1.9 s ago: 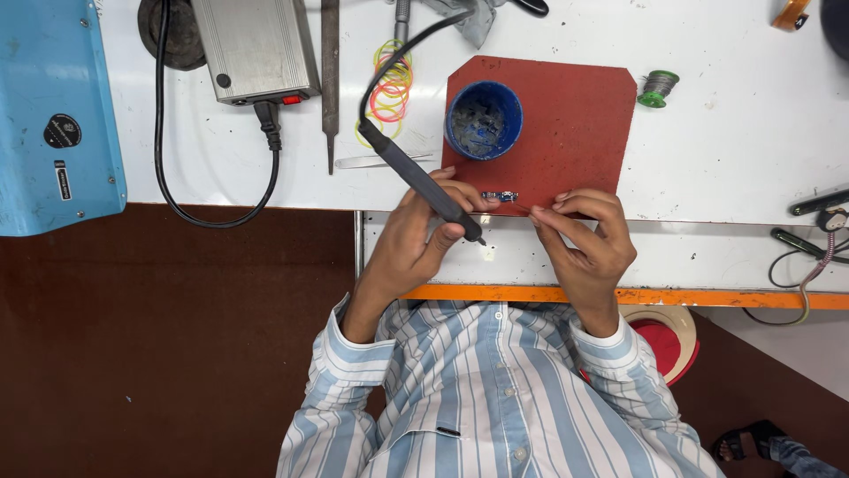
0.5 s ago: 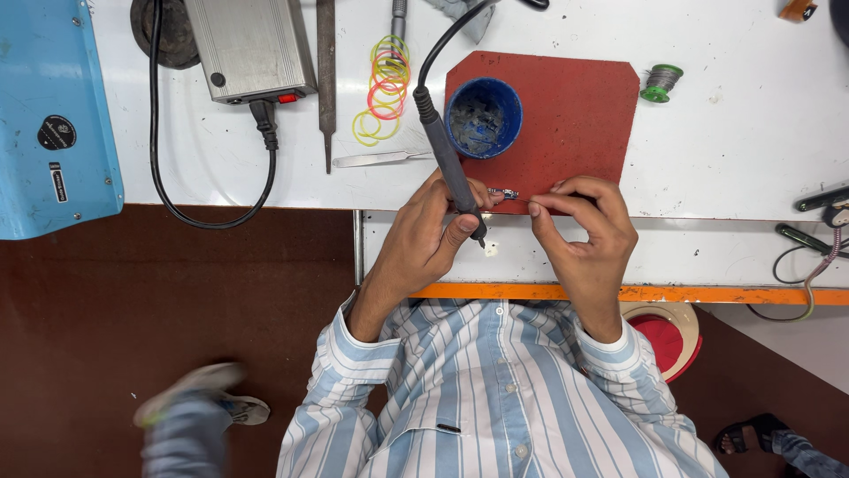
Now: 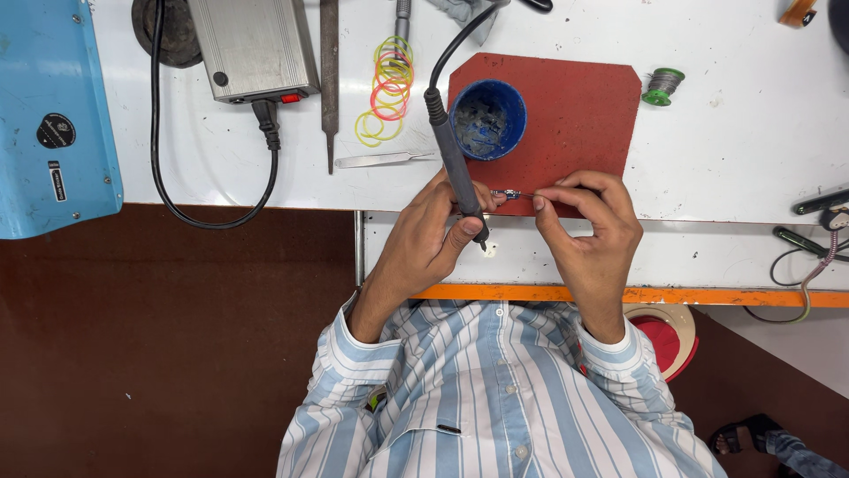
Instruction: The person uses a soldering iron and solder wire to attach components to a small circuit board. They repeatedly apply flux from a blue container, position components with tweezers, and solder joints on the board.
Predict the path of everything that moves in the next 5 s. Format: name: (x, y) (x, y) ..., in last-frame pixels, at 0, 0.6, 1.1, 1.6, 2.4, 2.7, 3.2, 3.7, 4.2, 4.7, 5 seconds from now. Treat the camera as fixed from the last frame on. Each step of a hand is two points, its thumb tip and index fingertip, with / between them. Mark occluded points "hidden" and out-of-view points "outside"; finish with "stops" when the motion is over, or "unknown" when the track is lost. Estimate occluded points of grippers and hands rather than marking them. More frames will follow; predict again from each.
grey soldering iron: (455, 170) (451, 175) (449, 175) (448, 176) (404, 176) (406, 172) (407, 171) (409, 169) (431, 173) (447, 178) (448, 184)
small silver blade: (527, 198) (521, 202) (539, 202) (545, 223) hidden hidden hidden (492, 131) (535, 209) (522, 212) (529, 217)
small blue circuit board: (507, 195) (501, 200) (502, 204) (505, 207) (500, 206) (500, 206) (500, 206) (500, 206) (500, 206) (511, 209) (513, 213)
left hand: (478, 226)/(486, 202) (471, 229)/(478, 207) (470, 229)/(476, 213) (472, 233)/(475, 216) (438, 227)/(453, 207) (439, 224)/(455, 205) (437, 223)/(454, 205) (438, 223)/(453, 205) (456, 229)/(464, 210) (468, 236)/(471, 216) (468, 245)/(473, 224)
right hand: (536, 201)/(544, 193) (532, 208)/(537, 199) (548, 203)/(553, 198) (557, 255)/(550, 232) (484, 149)/(488, 129) (476, 137)/(483, 127) (471, 141)/(475, 129) (509, 140)/(511, 110) (545, 218)/(551, 205) (524, 229)/(534, 214) (527, 227)/(537, 219)

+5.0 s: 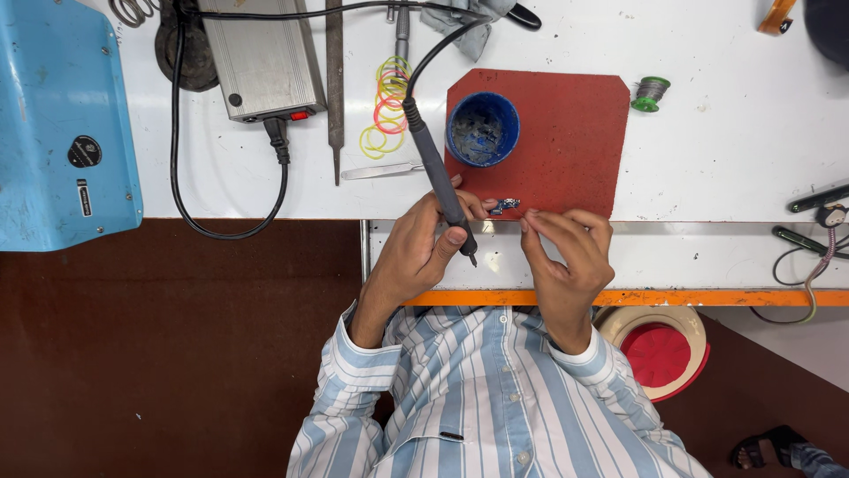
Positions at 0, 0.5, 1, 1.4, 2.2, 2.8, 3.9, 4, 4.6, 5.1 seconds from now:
grey soldering iron: (439, 179) (445, 182) (445, 181) (445, 181) (446, 182) (443, 193) (663, 105) (651, 113) (640, 128) (637, 131)
small silver blade: (523, 212) (513, 210) (509, 211) (517, 213) (508, 211) (566, 175) hidden hidden hidden hidden
left hand: (459, 237)/(466, 219) (464, 236)/(468, 220) (464, 234)/(469, 217) (464, 235)/(471, 217) (465, 234)/(470, 217) (480, 253)/(485, 228) (483, 223)/(474, 192) (493, 229)/(483, 194) (499, 227)/(490, 202) (502, 229)/(493, 204)
right hand: (522, 222)/(530, 213) (509, 225)/(516, 223) (504, 232)/(512, 229) (516, 231)/(525, 219) (506, 231)/(514, 222) (572, 192)/(583, 176) (564, 184)/(568, 163) (557, 183)/(561, 164) (547, 190)/(556, 175) (545, 193)/(555, 176)

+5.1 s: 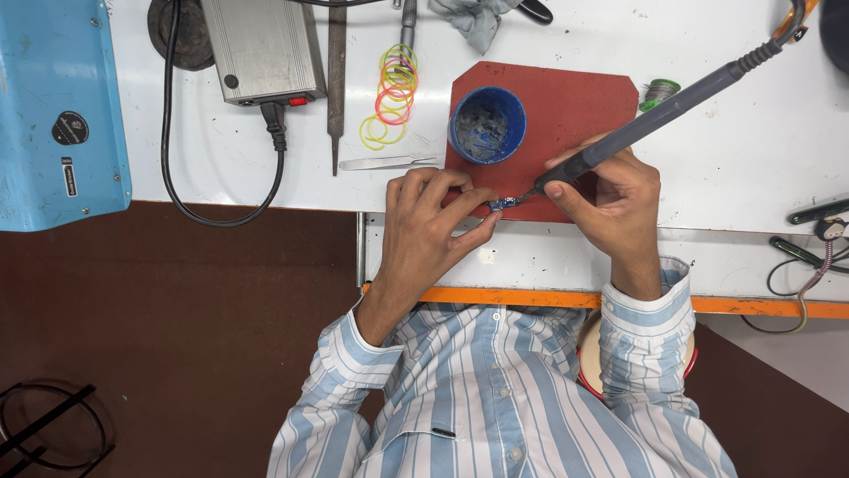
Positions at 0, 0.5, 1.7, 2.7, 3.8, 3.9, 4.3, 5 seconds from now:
grey soldering iron: (642, 126) (642, 128) (642, 132) (638, 135) (637, 107) (642, 110) (644, 132) (566, 228)
flat metal file: (337, 80) (337, 80) (337, 80) (337, 80) (337, 80) (337, 80) (331, 73) (323, 170)
left hand: (499, 225)/(490, 199) (496, 225)/(487, 201) (496, 225)/(489, 201) (495, 226)/(486, 203) (481, 229)/(472, 195) (437, 196)/(423, 179) (331, 149)/(313, 147) (285, 239)/(270, 230)
right hand: (544, 189)/(555, 171) (545, 188)/(555, 171) (547, 187)/(557, 172) (544, 190)/(554, 173) (552, 182)/(557, 163) (554, 180)/(558, 163) (548, 188)/(559, 164) (477, 236)/(488, 207)

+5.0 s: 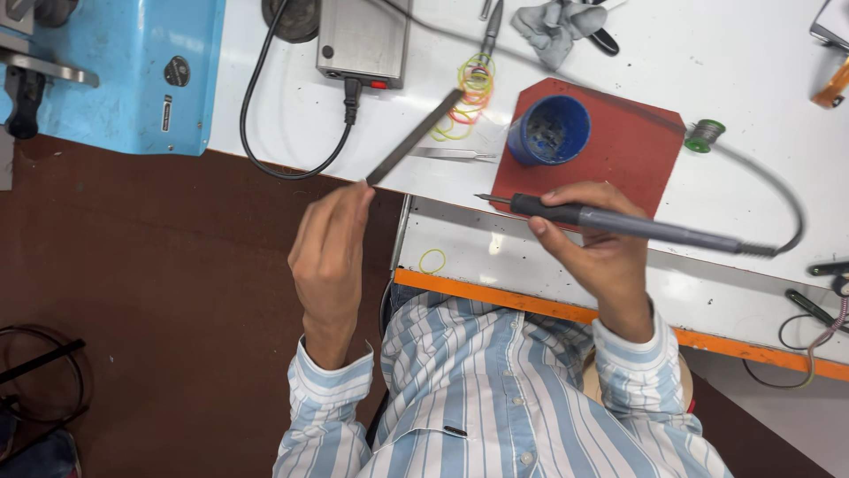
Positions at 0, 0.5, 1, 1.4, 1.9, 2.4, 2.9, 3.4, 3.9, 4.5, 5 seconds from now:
grey soldering iron: (624, 226) (516, 240) (518, 245) (530, 225) (500, 252) (605, 207) (676, 163) (713, 154) (733, 150) (712, 165) (709, 168)
blue flux container: (550, 130) (550, 130) (550, 130) (550, 130) (550, 130) (550, 130) (550, 130) (550, 130) (622, 50) (658, 55) (660, 53)
flat metal file: (410, 141) (422, 162) (421, 158) (425, 156) (422, 154) (424, 130) (436, 103) stops
left hand: (366, 196)/(357, 184) (385, 225)/(375, 210) (385, 223)/(375, 209) (386, 215)/(376, 203) (381, 214)/(373, 201) (371, 176)/(362, 164) (389, 135)/(381, 120) (496, 169)/(497, 150) (610, 92)/(604, 11) (648, 98)/(638, 12) (551, 156)/(562, 122)
right hand: (536, 224)/(552, 198) (456, 222)/(468, 199) (464, 219)/(472, 197) (466, 204)/(477, 184) (454, 219)/(465, 198) (546, 202)/(551, 184) (659, 168)/(638, 175) (640, 183)/(639, 175) (643, 182)/(645, 171) (630, 188)/(634, 181) (627, 189)/(631, 182)

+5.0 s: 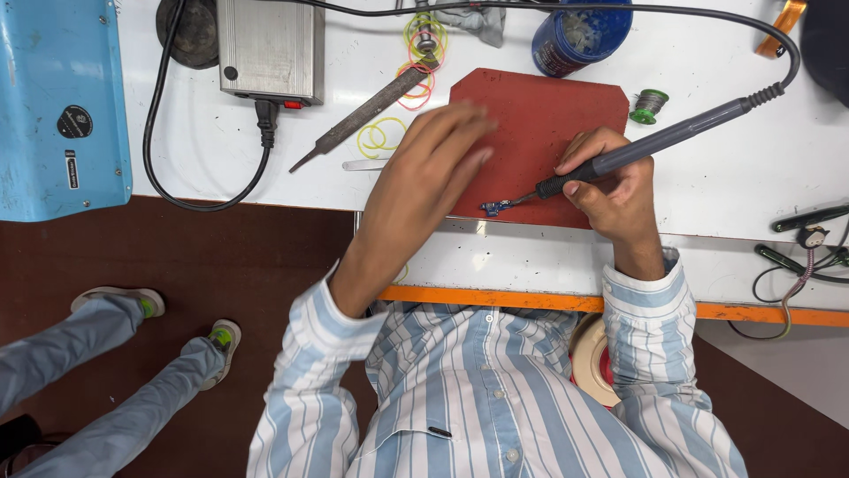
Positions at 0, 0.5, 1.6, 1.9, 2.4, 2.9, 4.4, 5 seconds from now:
grey soldering iron: (643, 147) (639, 137) (641, 131) (644, 129) (644, 130) (648, 137) (656, 150) (655, 149)
left hand: (481, 160)/(485, 124) (484, 222)/(479, 199) (483, 216)/(480, 195) (483, 220)/(480, 195) stops
right hand: (567, 179)/(571, 170) (560, 173)/(571, 164) (557, 163)/(572, 161) (560, 160)/(575, 158) (560, 158)/(575, 158) (560, 166)/(576, 159) (565, 178)/(576, 169) (565, 176)/(577, 164)

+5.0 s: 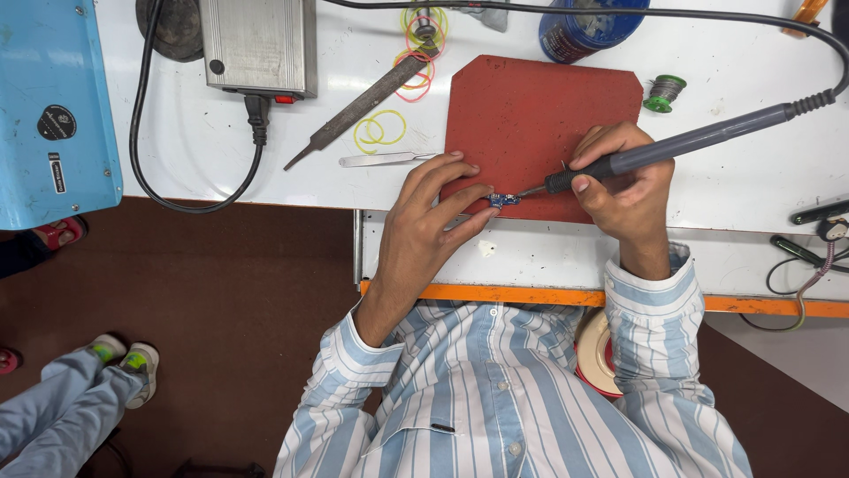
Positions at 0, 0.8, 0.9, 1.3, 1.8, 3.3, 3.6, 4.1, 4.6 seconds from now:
grey soldering iron: (667, 147) (675, 105) (678, 92) (674, 89) (685, 98) stops
small silver blade: hidden (569, 175) (569, 175) (570, 176) (557, 211) (522, 185) (523, 197) (526, 194) (520, 191)
left hand: (490, 222)/(486, 196) (490, 227)/(486, 189) (494, 225)/(479, 201) (584, 227)/(582, 183) (542, 245)/(550, 233) (504, 197)/(506, 181) (510, 226)/(521, 217) stops
right hand: (572, 175)/(584, 162) (600, 133)/(605, 126) (598, 127)/(600, 123) (597, 122)/(600, 118) (606, 129)/(608, 125) (599, 129)/(605, 134) (605, 127)/(610, 132) (600, 134)/(605, 137) (601, 127)/(606, 132)

